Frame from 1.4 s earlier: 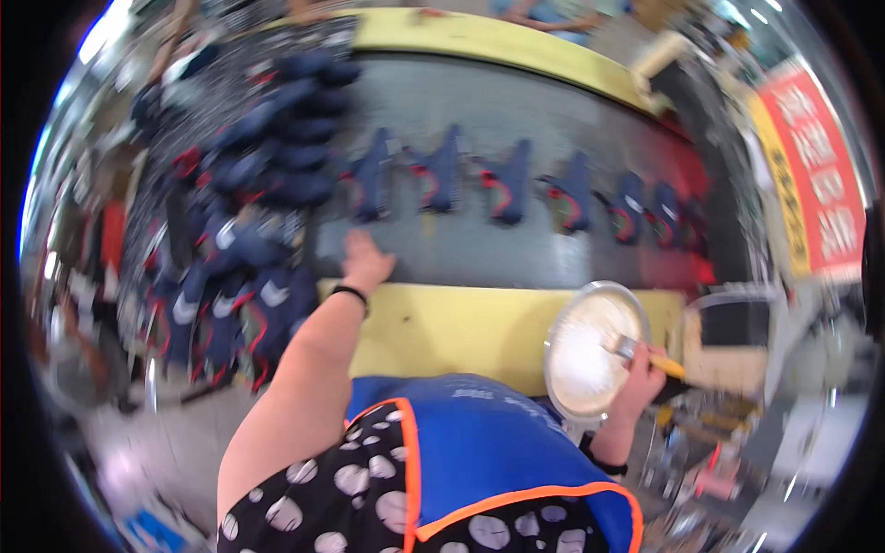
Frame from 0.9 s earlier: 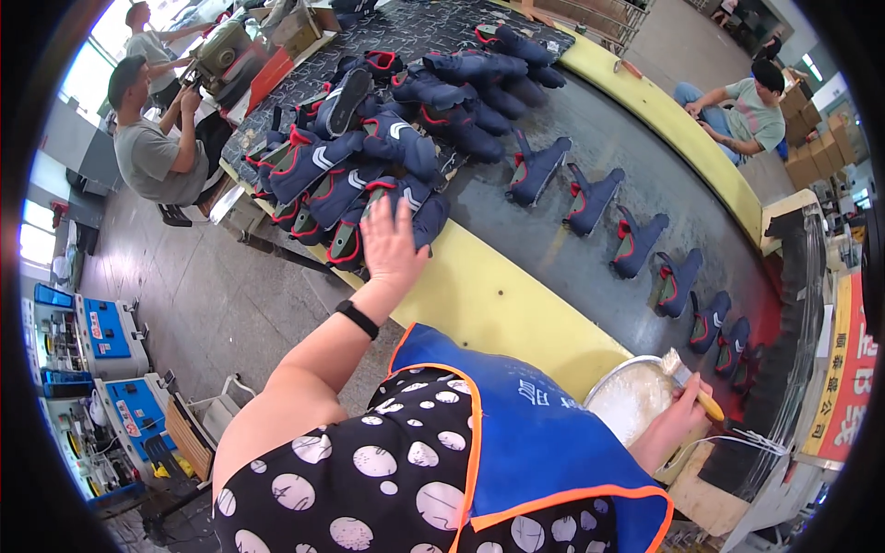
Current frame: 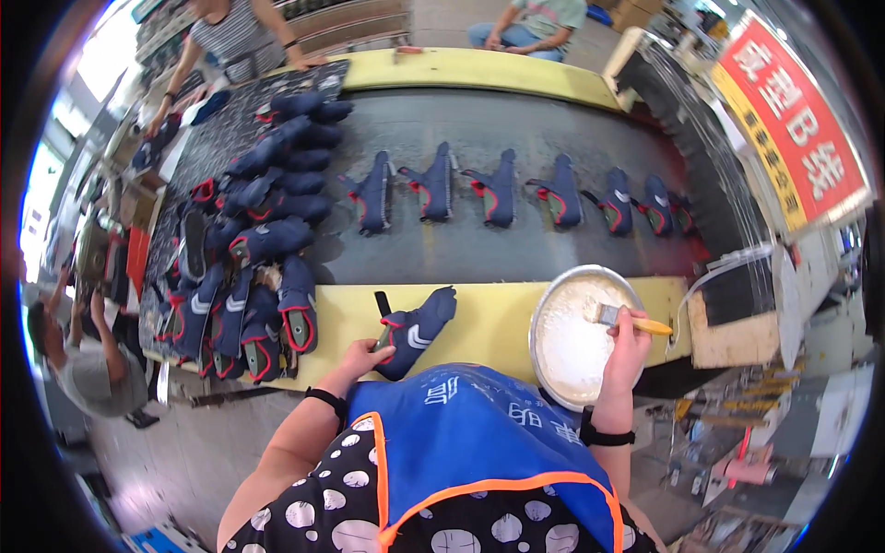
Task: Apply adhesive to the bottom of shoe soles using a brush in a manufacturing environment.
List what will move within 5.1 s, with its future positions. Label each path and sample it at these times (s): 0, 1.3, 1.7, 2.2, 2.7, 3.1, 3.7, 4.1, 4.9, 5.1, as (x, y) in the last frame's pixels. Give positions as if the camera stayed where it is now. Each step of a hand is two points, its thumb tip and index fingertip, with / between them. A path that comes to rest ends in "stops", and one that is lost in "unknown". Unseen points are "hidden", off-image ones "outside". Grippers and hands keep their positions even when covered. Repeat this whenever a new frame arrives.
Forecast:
yellow-handled glue brush: (626, 319) (608, 350) (612, 350) (610, 353) (613, 343) (609, 342) (619, 335) (612, 360) (658, 346) (657, 354)
navy shoe with red trim: (416, 332) (475, 337) (521, 338) (521, 349) (528, 339) (522, 333) (531, 338) (510, 327) (445, 315) (445, 315)
navy shoe with red trim: (372, 194) (372, 194) (372, 194) (372, 194) (372, 194) (372, 194) (372, 194) (372, 194) (402, 190) (403, 191)
left hand: (392, 350)/(379, 347) (457, 339)/(468, 318) (512, 336)/(515, 325) (512, 339)/(518, 337) (507, 341)/(521, 321) (498, 342)/(517, 309) (505, 351)/(529, 309) (493, 339)/(507, 305) (422, 214)/(381, 210) (421, 214)/(387, 211)
right hand: (624, 308)/(623, 314) (600, 344)/(604, 344) (602, 349)/(610, 343) (597, 348)/(605, 344) (606, 333)/(608, 339) (602, 330)/(603, 342) (615, 327)/(618, 339) (610, 349)/(611, 357) (664, 337)/(658, 341) (666, 343)/(658, 349)

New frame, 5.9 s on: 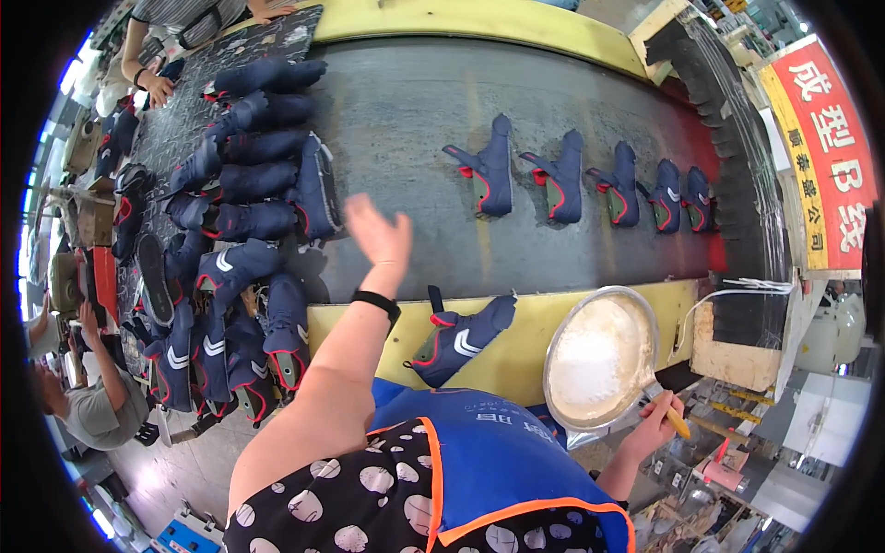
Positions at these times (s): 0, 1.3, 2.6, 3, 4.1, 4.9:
yellow-handled glue brush: (665, 405) (665, 411) (687, 348) (663, 338) (610, 363) (624, 422)
navy shoe with red trim: (286, 329) (286, 329) (286, 329) (304, 317) (491, 366) (577, 400)
left hand: (398, 214)/(360, 197) (434, 273)/(404, 238) (388, 315)/(369, 288) (331, 344)/(281, 330) (468, 378)/(472, 341) (570, 398)/(561, 377)
right hand: (669, 395)/(663, 395) (668, 400)/(663, 400) (692, 346)/(686, 347) (669, 334)/(670, 329) (604, 361)/(608, 364) (618, 421)/(627, 419)

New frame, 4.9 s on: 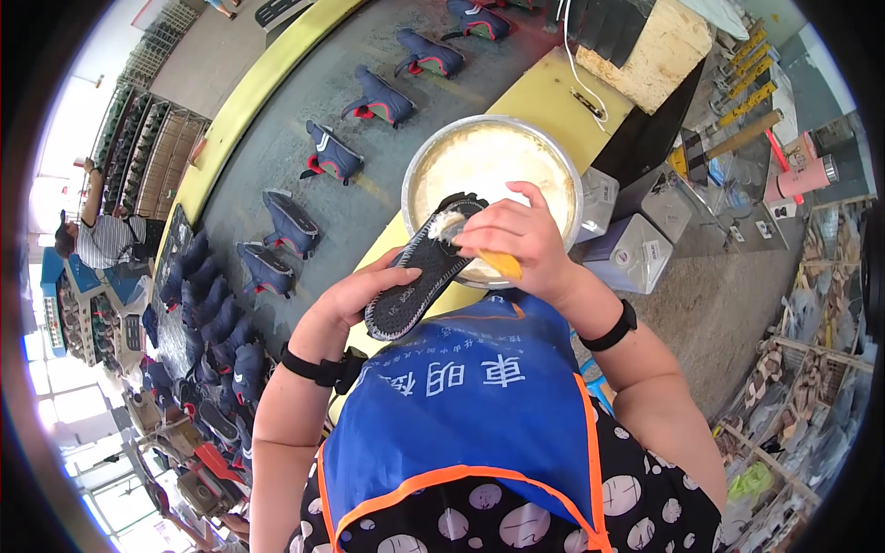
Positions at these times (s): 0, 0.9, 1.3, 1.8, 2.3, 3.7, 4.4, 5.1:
yellow-handled glue brush: (477, 246) (504, 196) (470, 246) (501, 187) (526, 155) (503, 140) (508, 169) (532, 195)
navy shoe with red trim: (425, 268) (416, 272) (409, 254) (415, 269) (340, 286) (271, 276) stops
navy shoe with red trim: (248, 373) (248, 373) (248, 373) (248, 373) (248, 373) (249, 373) (323, 335) (358, 314)
left hand: (415, 273)/(428, 259) (398, 293)/(403, 256) (399, 280)/(396, 240) (399, 301)/(395, 248) (342, 312)/(329, 284) (265, 350)/(242, 347) (342, 344)/(326, 309) (378, 349)/(335, 314)
right hand: (472, 251)/(471, 242) (490, 187)/(503, 196) (455, 233)/(469, 240) (485, 179)/(501, 188) (515, 145)/(519, 154) (489, 131)/(497, 143) (499, 159)/(504, 169) (517, 196)/(528, 194)

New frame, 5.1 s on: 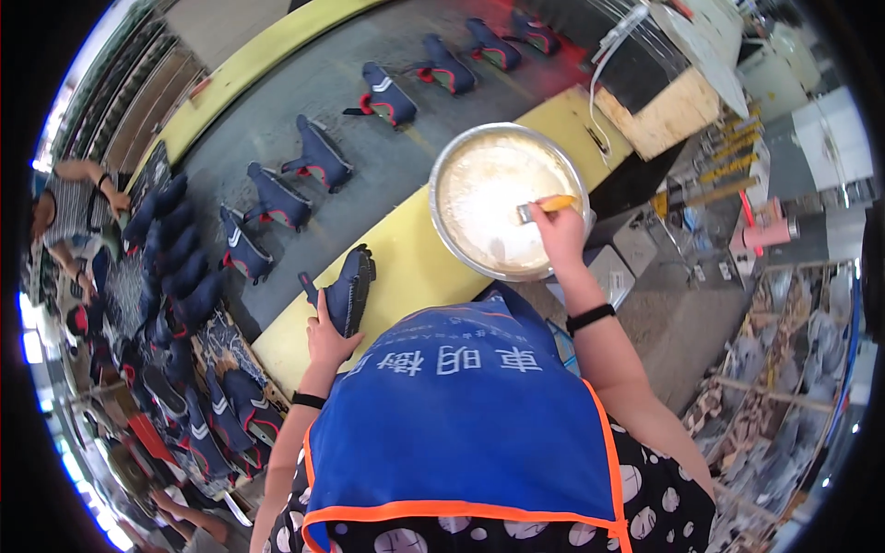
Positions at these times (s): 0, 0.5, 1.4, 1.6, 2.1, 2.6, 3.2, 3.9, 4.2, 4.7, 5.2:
yellow-handled glue brush: (545, 207) (547, 196) (534, 212) (544, 207) (518, 224) (554, 189) (502, 196) (393, 178) (360, 230) (376, 233) (353, 227)
navy shoe with red trim: (347, 292) (392, 266) (459, 263) (452, 263) (446, 239) (451, 248) (384, 251) (276, 276) (269, 280) (283, 282) (245, 267)
left hand: (359, 333)/(319, 290) (372, 293)/(363, 254) (429, 275)/(439, 257) (423, 283)/(428, 240) (427, 270)/(416, 221) (422, 282)/(417, 219) (386, 290)/(354, 229) (284, 318)/(276, 290) (280, 322)/(263, 296) (301, 322)/(266, 288) (272, 294)/(245, 261)
right hand: (533, 205)/(541, 206) (532, 196)/(540, 194) (523, 215)/(527, 212) (529, 201)/(535, 210) (509, 216)/(517, 227) (543, 178)/(553, 192) (478, 187)/(483, 190) (384, 162)/(390, 162) (365, 237)/(307, 223) (379, 241)/(314, 236) (350, 229)/(291, 217)

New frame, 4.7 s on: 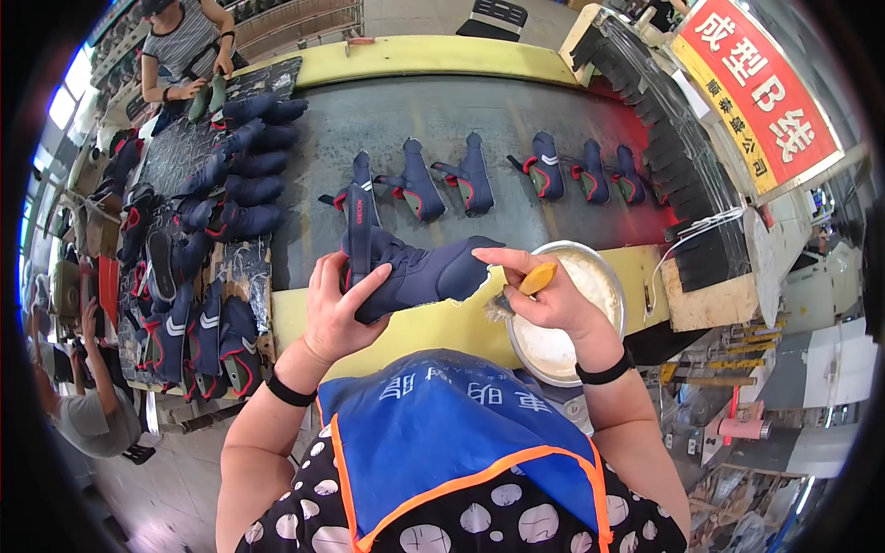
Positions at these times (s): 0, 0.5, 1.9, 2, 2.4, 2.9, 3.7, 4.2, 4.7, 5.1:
yellow-handled glue brush: (524, 288) (508, 271) (589, 258) (595, 262) (601, 258) (582, 250) (602, 304) (591, 300) stops
navy shoe with red trim: (419, 274) (380, 291) (253, 183) (260, 177) (266, 170) (305, 214) stops
left hand: (379, 311)/(388, 265) (395, 275)/(368, 226) (332, 226)/(302, 211) (335, 221)/(302, 206) (342, 230)/(307, 208) (347, 320)/(322, 293) (362, 337)/(323, 289) stops
right hand: (514, 294)/(476, 258) (499, 270)/(466, 229) (582, 249)/(581, 227) (585, 252)/(585, 230) (597, 248)/(597, 230) (597, 244)/(592, 235) (613, 297)/(609, 289) (599, 293)/(596, 291) stops

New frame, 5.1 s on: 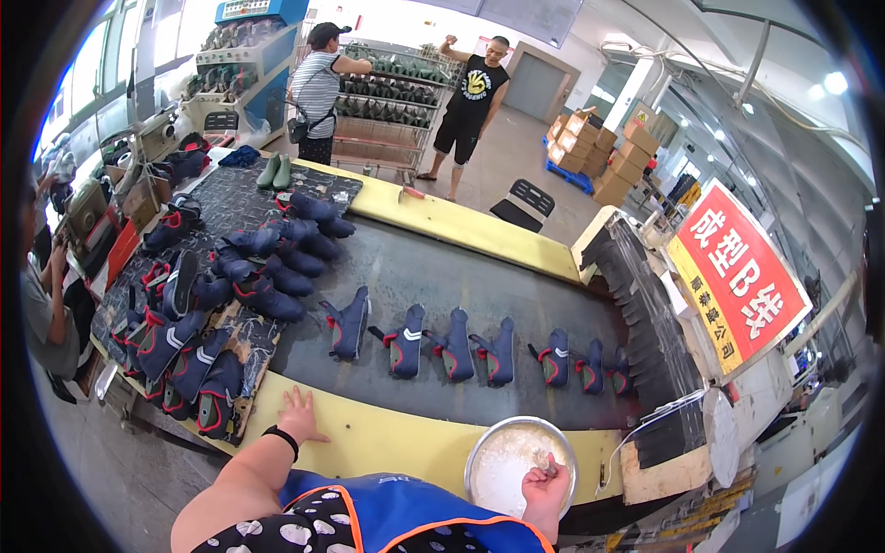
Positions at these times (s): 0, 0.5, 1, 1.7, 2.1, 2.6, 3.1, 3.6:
right hand: (555, 460)/(551, 457) (555, 464)/(552, 458) (555, 453)/(553, 446) (549, 447)/(546, 438) (548, 445)/(546, 436) (560, 438)/(558, 439) (564, 441)/(562, 445) (567, 446)/(565, 447)

